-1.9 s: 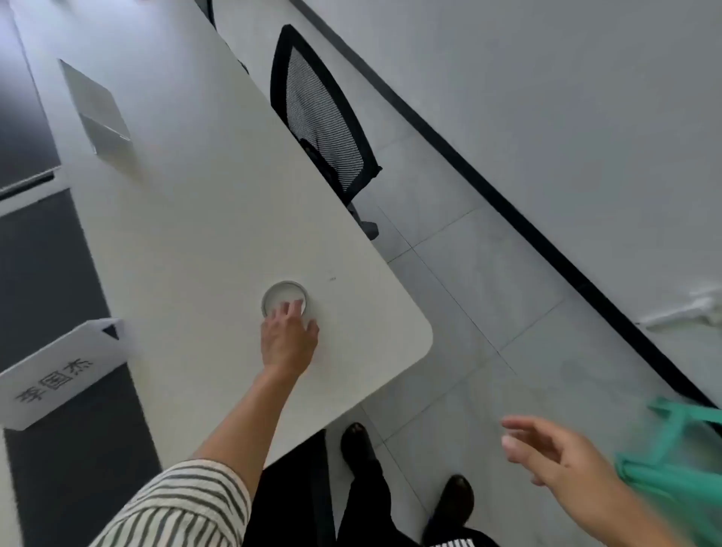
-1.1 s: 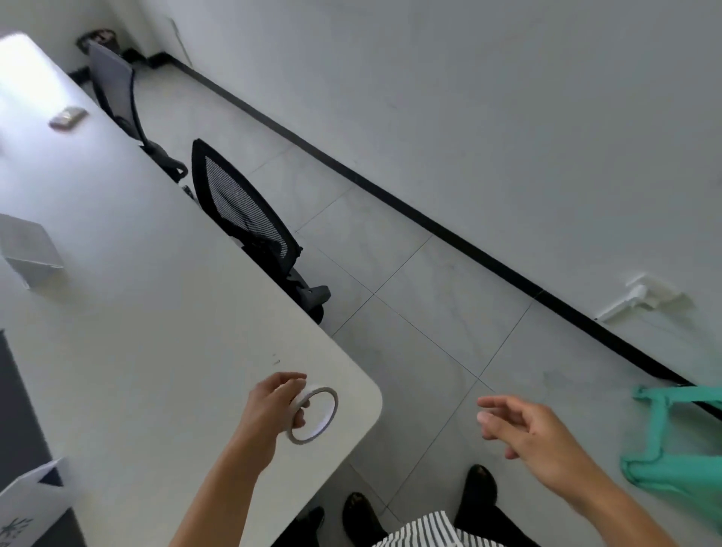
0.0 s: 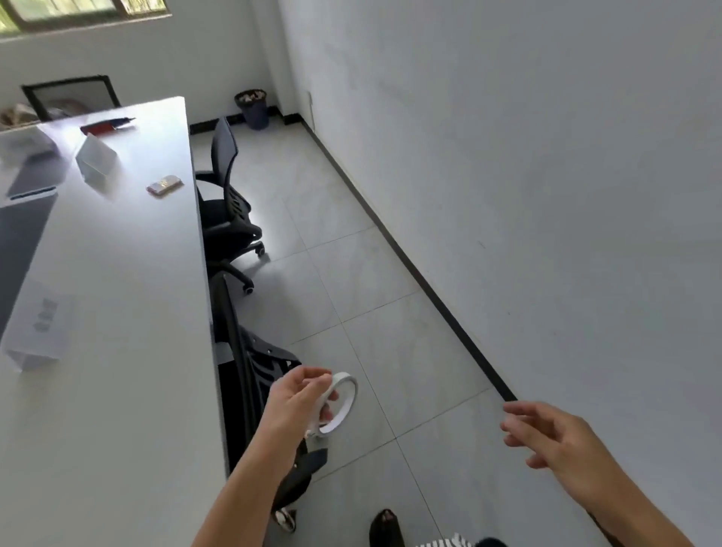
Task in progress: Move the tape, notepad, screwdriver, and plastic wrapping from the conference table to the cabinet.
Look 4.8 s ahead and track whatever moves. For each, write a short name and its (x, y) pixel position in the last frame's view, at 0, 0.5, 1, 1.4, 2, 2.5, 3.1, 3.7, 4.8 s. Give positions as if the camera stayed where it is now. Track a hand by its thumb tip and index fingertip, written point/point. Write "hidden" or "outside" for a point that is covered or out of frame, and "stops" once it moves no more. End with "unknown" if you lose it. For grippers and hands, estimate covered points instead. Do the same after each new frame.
white tape roll: (334, 404) (323, 270) (273, 220) (204, 167) (141, 161) (128, 176) (93, 166) (151, 138) (230, 66)
pink spiral notepad: (165, 185) (165, 185) (165, 185) (165, 185) (165, 185) (159, 187) (156, 168) (218, 121) (284, 63)
left hand: (327, 381)/(333, 380) (319, 256)/(323, 257) (263, 210)/(267, 212) (194, 157)/(198, 158) (129, 159)/(132, 160) (119, 175)/(126, 186) (82, 161)/(90, 172) (147, 134)/(150, 136) (228, 59)/(231, 61)
right hand: (508, 426)/(501, 415) (442, 251)/(438, 250) (347, 171)/(343, 172) (282, 142)/(278, 141) (186, 147)/(186, 151) (159, 190)/(146, 185) (134, 158)/(136, 165) (197, 99)/(200, 117) (265, 51)/(268, 57)

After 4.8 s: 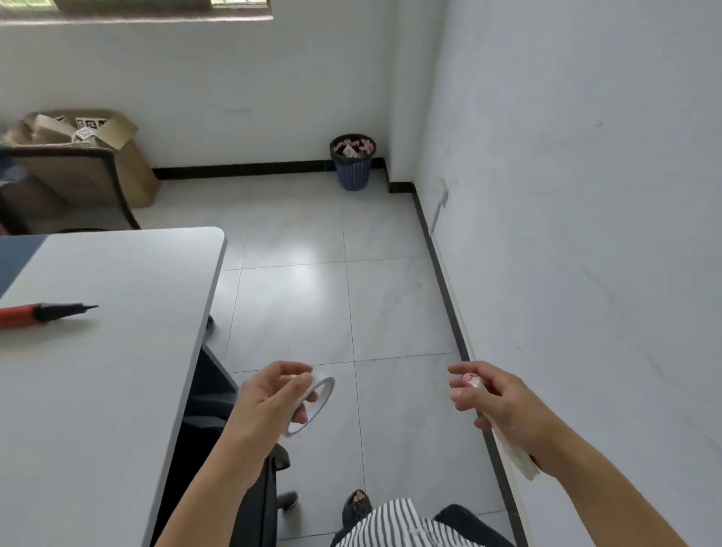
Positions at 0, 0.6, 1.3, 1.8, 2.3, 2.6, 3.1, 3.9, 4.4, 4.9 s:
white tape roll: (309, 405) (287, 231) (131, 217) (87, 220) hidden hidden hidden hidden hidden hidden
pink spiral notepad: (502, 431) (404, 219) (214, 182) (72, 213) (129, 263) (160, 275) (152, 283) (359, 214) (464, 238) (541, 382)
red and black hand pump: (34, 315) (34, 315) (34, 315) (34, 315) (34, 315) (29, 311) (107, 255) (252, 219) (331, 261) (340, 415)
left hand: (310, 375)/(317, 373) (281, 215)/(282, 222) (127, 212)/(122, 210) (36, 219)/(64, 218) (115, 258)/(103, 266) (147, 266)/(137, 278) (144, 278)/(128, 291) (352, 228)/(362, 220) (488, 255)/(480, 245) (594, 445)/(569, 412)
right hand: (452, 393)/(444, 370) (367, 203)/(364, 200) (180, 161)/(175, 171) (52, 194)/(47, 202) (51, 280)/(22, 296) (46, 302)/(34, 316) (108, 259)/(93, 266) (262, 227)/(260, 231) (356, 269)/(349, 274) (375, 438)/(363, 439)

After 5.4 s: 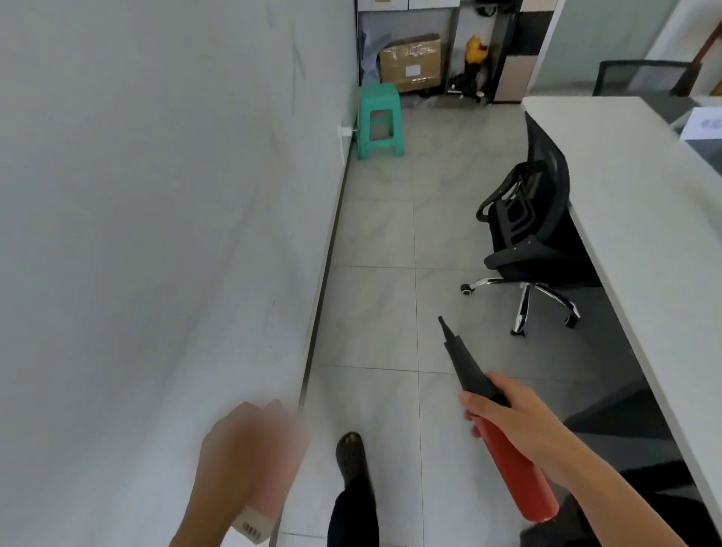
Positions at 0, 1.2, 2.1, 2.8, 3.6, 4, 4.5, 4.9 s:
pink spiral notepad: (271, 479) (361, 112) (403, 31) (410, 1) outside outside outside outside
red and black hand pump: (498, 425) (449, 85) (463, 24) outside outside outside outside outside
left hand: (271, 398)/(268, 436) (363, 85)/(361, 97) (408, 12)/(405, 19) outside outside outside outside outside
right hand: (458, 397)/(465, 397) (434, 82)/(439, 88) (453, 23)/(457, 26) outside outside outside outside outside

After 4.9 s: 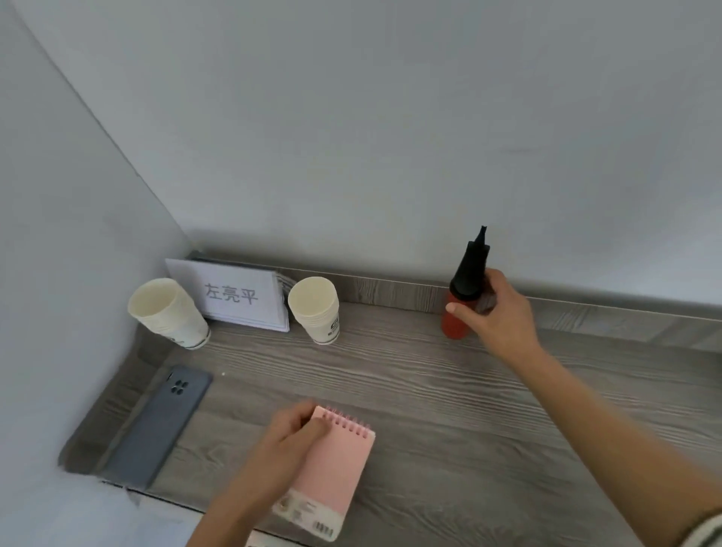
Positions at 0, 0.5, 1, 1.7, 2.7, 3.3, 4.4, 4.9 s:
white tape roll: hidden hidden (411, 389) (582, 350) (564, 370) hidden hidden hidden
pink spiral notepad: (327, 471) (428, 406) (495, 349) (494, 351) (494, 351) hidden hidden hidden
left hand: (330, 413)/(332, 434) (420, 366)/(430, 368) (392, 380)/(403, 369) (459, 429)/(450, 408) (488, 489)/(496, 480) outside unknown
right hand: (447, 307)/(468, 274) (440, 426)/(435, 423) (509, 360)/(523, 373) (591, 354)/(593, 341) outside unknown

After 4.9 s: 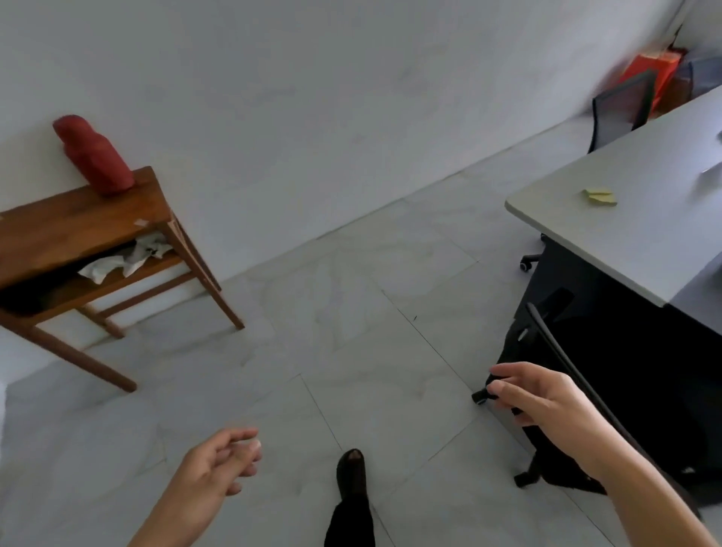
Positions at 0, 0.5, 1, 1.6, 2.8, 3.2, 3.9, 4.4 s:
yellow sticky note pad: (600, 196) (600, 196) (600, 196) (600, 196) (555, 78) (498, 42) (523, 27) (549, 23)
left hand: (257, 447)/(262, 436) (338, 183)/(344, 182) (391, 116)/(395, 117) (473, 76)/(476, 77) (536, 69)/(538, 76) (498, 41)/(498, 46) (535, 20)/(524, 20) (561, 21)/(550, 21)
right hand: (493, 386)/(487, 373) (478, 225)/(479, 226) (495, 137)/(495, 137) (535, 126)/(537, 129) (540, 79)/(564, 78) (494, 40)/(510, 38) (523, 33)/(526, 35) (583, 49)/(585, 53)

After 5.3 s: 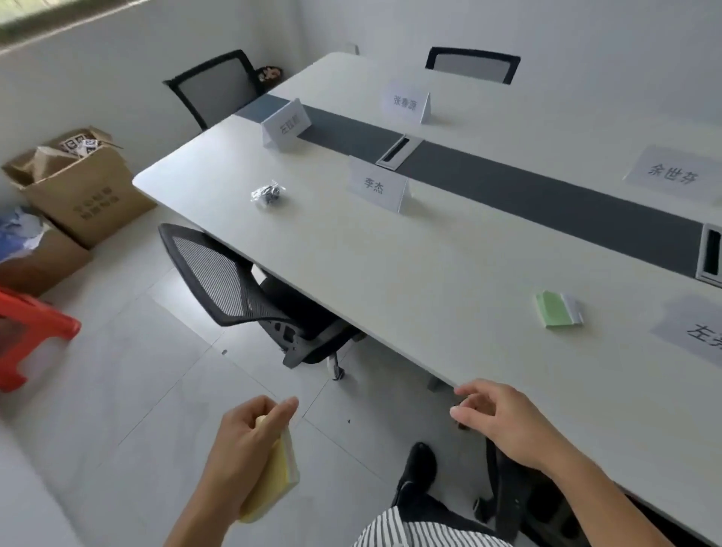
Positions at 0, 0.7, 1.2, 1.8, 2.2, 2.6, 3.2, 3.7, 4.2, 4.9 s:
yellow sticky note pad: (271, 474) (360, 255) (368, 243) (321, 250) (251, 275) (28, 351) outside outside outside (77, 90)
green sticky note pad: (558, 309) (554, 303) (494, 241) (337, 271) (277, 297) (80, 354) outside outside outside (92, 115)
left hand: (296, 395)/(279, 429) (379, 238)/(351, 276) (380, 234)/(381, 248) (334, 223)/(338, 231) (256, 265)/(260, 279) (49, 318)/(79, 326) outside outside outside (104, 107)/(116, 119)
right hand: (450, 413)/(450, 398) (531, 316)/(564, 299) (477, 251)/(490, 244) (335, 284)/(328, 267) (269, 319)/(275, 300) (98, 364)/(94, 350) (26, 350)/(35, 344) outside (30, 171)/(44, 170) (232, 157)/(246, 158)

